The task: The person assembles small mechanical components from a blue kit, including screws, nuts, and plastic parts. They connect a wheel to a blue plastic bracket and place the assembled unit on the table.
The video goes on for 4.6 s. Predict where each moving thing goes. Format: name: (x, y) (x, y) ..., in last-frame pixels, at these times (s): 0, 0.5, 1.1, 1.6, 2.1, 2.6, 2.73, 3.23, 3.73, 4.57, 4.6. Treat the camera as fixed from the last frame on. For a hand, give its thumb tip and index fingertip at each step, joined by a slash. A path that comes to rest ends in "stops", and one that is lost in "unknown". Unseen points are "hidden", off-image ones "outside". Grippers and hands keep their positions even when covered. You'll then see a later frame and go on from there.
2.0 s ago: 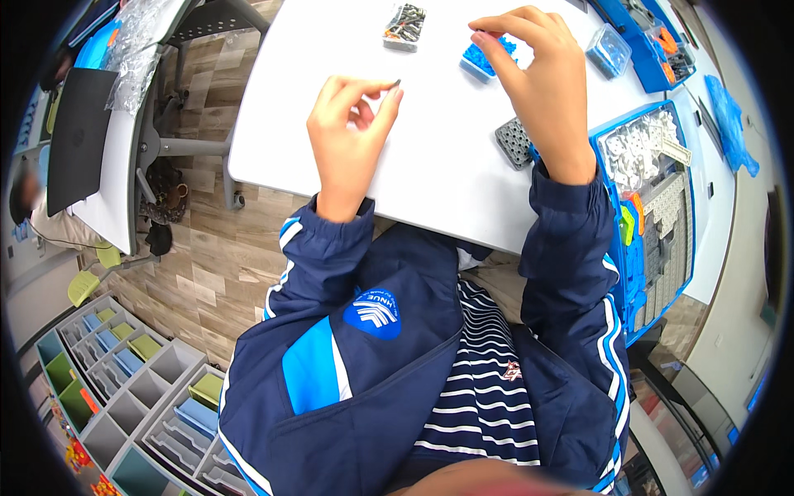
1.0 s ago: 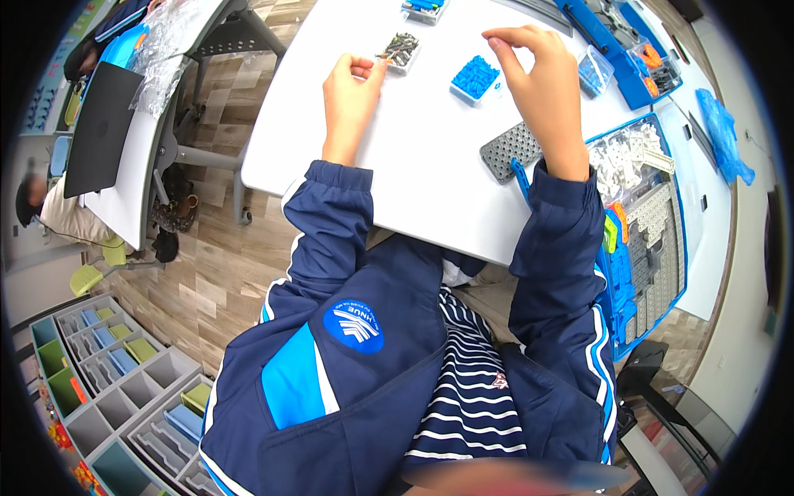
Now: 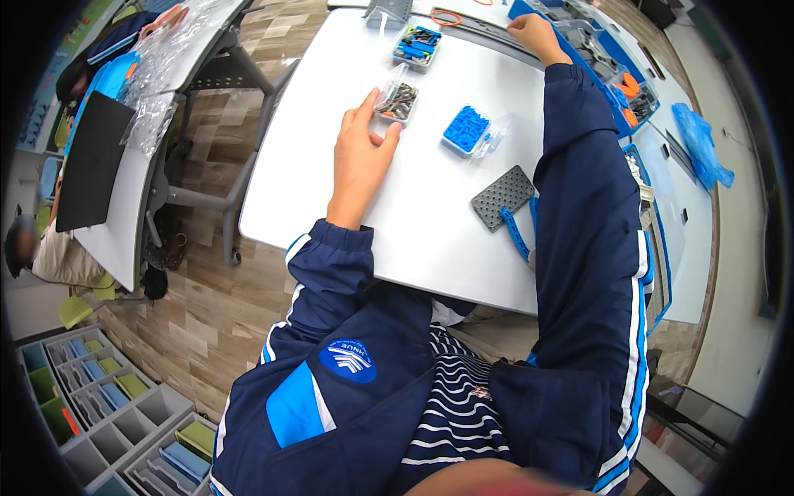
small metal screw: hidden hidden hidden (493, 198) (529, 268) (525, 259) (522, 257) (523, 251) (530, 246) (524, 262) (524, 257)
left hand: (397, 128)/(377, 90) (395, 130)/(376, 94) (397, 131)/(380, 94) (486, 207)/(497, 183) (524, 272)/(535, 260) (519, 265)/(528, 251) (517, 262)/(527, 248) (515, 257)/(529, 241) (520, 250)/(534, 233) (514, 261)/(525, 251) (514, 261)/(526, 251)
right hand: (507, 28)/(509, 25) (486, 31)/(484, 28) (492, 18)/(487, 14) (513, 216)/(510, 207) (538, 280)/(542, 271) (537, 266)/(530, 254) (534, 264)/(528, 251) (531, 258)/(532, 242) (536, 250)/(544, 239) (530, 266)/(534, 252) (531, 265)/(534, 251)

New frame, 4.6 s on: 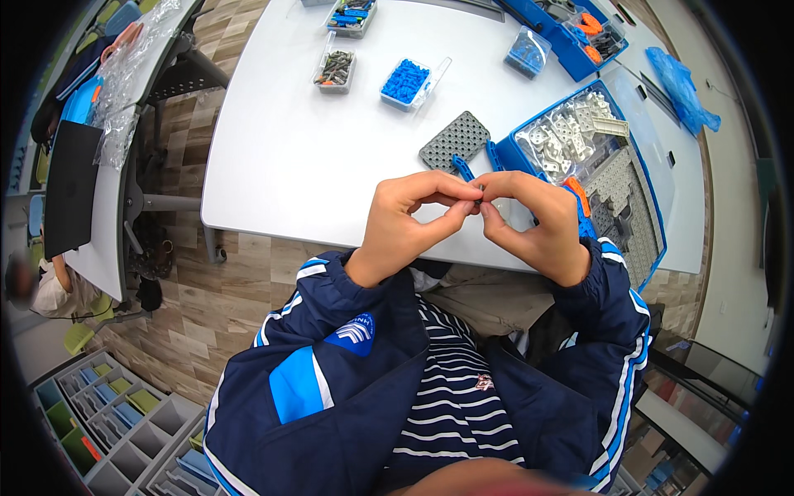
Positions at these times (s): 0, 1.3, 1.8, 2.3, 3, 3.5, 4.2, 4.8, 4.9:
left hand: (467, 206)/(478, 194) (466, 217)/(473, 203) (466, 220)/(476, 206) (465, 208)/(467, 193) (468, 202)/(468, 200) (466, 207)/(455, 196) (478, 201)/(473, 185) (480, 205)/(482, 220) (480, 207)/(488, 225)
right hand: (487, 209)/(486, 193) (481, 216)/(480, 194) (483, 218)/(483, 204) (479, 214)/(482, 204) (466, 218)/(483, 204) (465, 224)/(483, 216) (489, 200)/(485, 188) (477, 215)/(484, 196) (481, 220)/(488, 199)

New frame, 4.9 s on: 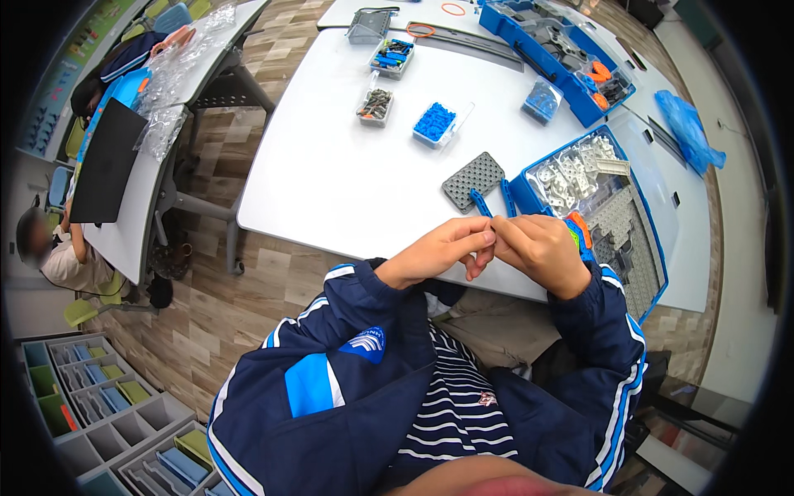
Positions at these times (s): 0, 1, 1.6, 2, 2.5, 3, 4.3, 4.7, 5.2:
small metal screw: hidden hidden hidden (475, 232) (361, 145) (378, 115) hidden hidden hidden
small dark nut: hidden hidden hidden hidden hidden (499, 228) (482, 33) hidden hidden
left hand: (492, 233)/(498, 252) (490, 222)/(482, 251) (477, 213)/(454, 242) (472, 229)/(448, 254) (350, 147)/(354, 157) (379, 119)/(367, 118) (365, 122)/(355, 129) stops
right hand: (493, 246)/(499, 228) (487, 235)/(503, 234) (484, 232)/(495, 228) (475, 249)/(484, 250) (522, 211)/(519, 227) (505, 232)/(505, 228) (480, 33)/(483, 30) (458, 33)/(457, 30) (460, 39)/(463, 38)

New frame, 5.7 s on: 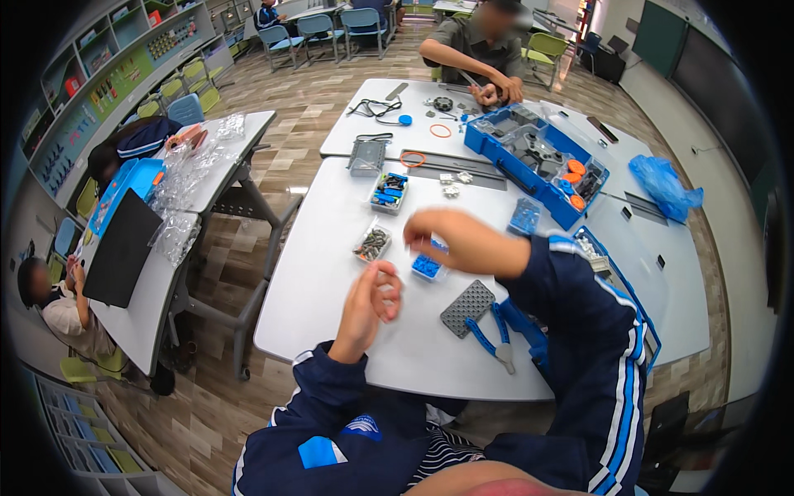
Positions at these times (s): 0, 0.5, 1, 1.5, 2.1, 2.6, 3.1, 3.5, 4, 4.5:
left hand: (370, 262)/(392, 275) (428, 311)/(444, 326) (419, 315)/(426, 330) (424, 313)/(433, 325) (424, 324)/(432, 323) (427, 327)/(433, 324) (429, 330)/(434, 325) (425, 336)/(432, 331) (426, 333)/(431, 328) (416, 325)/(429, 327)
right hand: (417, 251)/(414, 244) (442, 342)/(442, 332) (437, 329)/(437, 319) (436, 324)/(437, 313) (439, 324)/(435, 315) (440, 325)/(435, 316) (438, 330)/(436, 321) (434, 336)/(434, 326) (433, 331)/(433, 320) (433, 335)/(423, 316)

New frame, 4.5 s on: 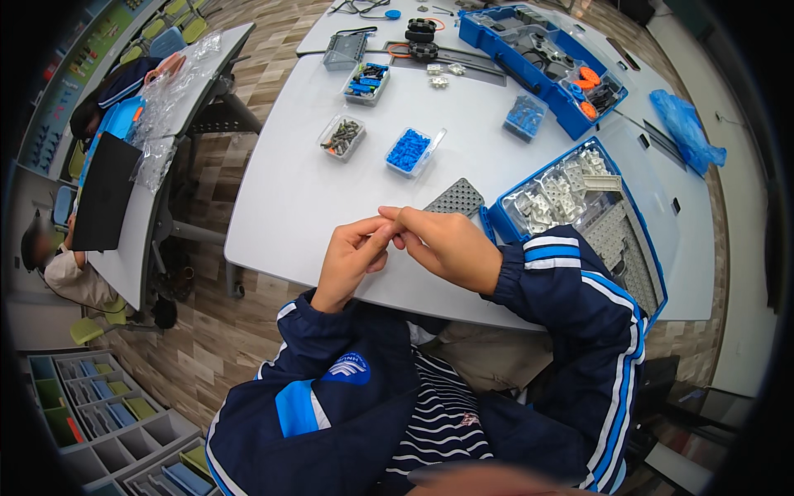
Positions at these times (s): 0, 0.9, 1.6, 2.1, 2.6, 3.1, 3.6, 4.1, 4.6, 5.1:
small metal screw: hidden hidden (400, 225) (402, 231) (408, 235) (408, 235) (407, 236) (408, 237) stops
left hand: (386, 227)/(403, 230) (398, 234)/(404, 233) (404, 233)/(404, 220) (404, 242)/(404, 223) (406, 246)/(408, 227) (409, 242)/(417, 227) (404, 241)/(416, 221) (402, 237)/(421, 220) (405, 239)/(419, 224) (407, 249)/(413, 230)
right hand: (404, 239)/(391, 216) (404, 233)/(403, 225) (406, 222)/(396, 216) (409, 233)/(402, 227) (420, 236)/(402, 227) (415, 238)/(409, 227) (417, 237)/(408, 225) (414, 240)/(413, 232) (422, 240)/(403, 228) (418, 243)/(408, 233)

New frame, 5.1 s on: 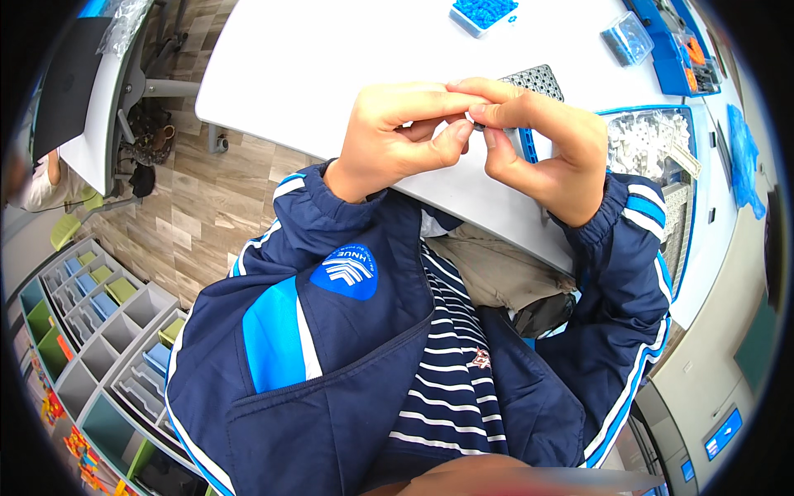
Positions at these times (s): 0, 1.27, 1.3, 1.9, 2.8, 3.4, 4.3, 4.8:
small metal screw: (475, 124) (478, 103) (477, 102) (455, 78) hidden hidden hidden hidden
small dark nut: (479, 125) (482, 101) (481, 99) (457, 77) hidden hidden hidden hidden
left hand: (465, 129)/(484, 107) (474, 104)/(487, 100) (475, 104)/(488, 101) (446, 61)/(462, 62) (472, 107)/(480, 128) (394, 132)/(359, 173) outside outside
right hand: (489, 129)/(484, 111) (483, 93)/(482, 89) (483, 90)/(481, 86) (467, 91)/(472, 73) (458, 137)/(471, 134) (535, 240)/(569, 244) outside outside

